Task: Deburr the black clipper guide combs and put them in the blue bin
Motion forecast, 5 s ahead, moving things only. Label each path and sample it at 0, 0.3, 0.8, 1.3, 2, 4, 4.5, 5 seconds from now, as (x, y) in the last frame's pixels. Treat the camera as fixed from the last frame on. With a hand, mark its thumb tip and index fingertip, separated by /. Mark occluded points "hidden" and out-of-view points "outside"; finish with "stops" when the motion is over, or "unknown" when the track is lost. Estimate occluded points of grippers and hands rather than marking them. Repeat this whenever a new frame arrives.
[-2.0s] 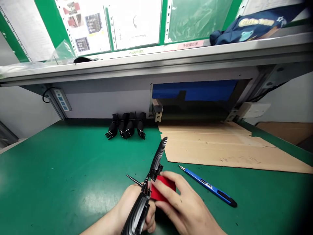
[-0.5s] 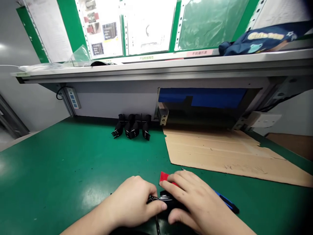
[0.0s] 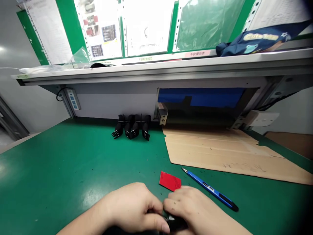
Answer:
black curved plastic pieces: (174, 222) (205, 213) (190, 201) (128, 197) (145, 185) (163, 188) (159, 189) (155, 189)
black curved plastic pieces: hidden (149, 231) (150, 159) (161, 210) (165, 207) hidden hidden hidden
thin black plastic sprue: (161, 209) (163, 204) (159, 166) (156, 187) (163, 174) (150, 163) (19, 137) hidden
left hand: (172, 224)/(153, 224) (158, 179)/(146, 188) (159, 173)/(160, 183) (148, 168)/(142, 178) (153, 163)/(147, 173) (154, 167)/(164, 171) (99, 134)/(100, 132) (158, 177)/(168, 183)
right hand: (172, 222)/(177, 224) (181, 190)/(183, 188) (174, 176)/(172, 169) (175, 196)/(166, 186) (181, 182)/(180, 169) unknown

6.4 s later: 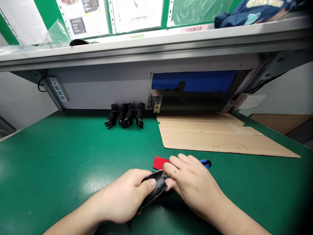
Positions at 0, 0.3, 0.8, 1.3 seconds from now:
blue utility knife: (201, 164) (201, 166) (208, 162) (224, 168)
black curved plastic pieces: (154, 189) (155, 189) (151, 177) (151, 175)
left hand: (156, 179)/(158, 196) (157, 180)/(159, 196) (153, 162)/(159, 165) (154, 162)/(160, 172)
right hand: (162, 179)/(171, 177) (165, 183)/(174, 187) (162, 181)/(166, 169) (165, 172)/(173, 174)

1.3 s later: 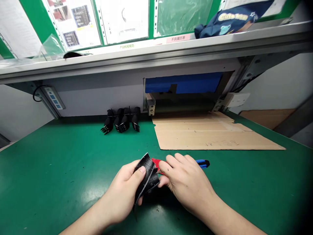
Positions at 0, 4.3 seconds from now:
black curved plastic pieces: (146, 178) (167, 94)
left hand: (147, 165)/(155, 174) (248, 231)/(208, 188)

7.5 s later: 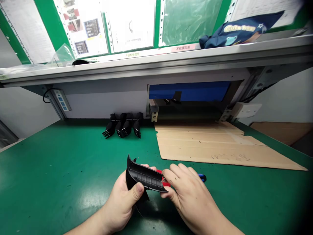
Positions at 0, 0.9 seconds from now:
blue utility knife: (197, 178) (179, 193)
left hand: (141, 182)/(144, 167) (145, 176)/(151, 172)

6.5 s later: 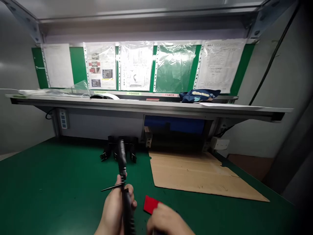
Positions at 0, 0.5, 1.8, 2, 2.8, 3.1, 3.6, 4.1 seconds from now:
red sanding pad: (151, 205) (151, 203) (155, 199) (153, 201) (158, 203) stops
black molded pieces on a sprue: (124, 184) (124, 192) (133, 205) (133, 207) (131, 202) (147, 213) (151, 224) (142, 203)
left hand: (123, 174)/(126, 171) (130, 185)/(140, 189) (139, 200)/(141, 223) (139, 200)/(139, 224) (137, 195)/(148, 201) (144, 228)/(139, 226) (150, 227)/outside (132, 185)/(131, 201)
right hand: (151, 225)/(151, 217) (151, 211)/(147, 199) (157, 200)/(152, 193) (152, 198)/(150, 201) (155, 205)/(147, 200) (159, 204)/(155, 192) unknown

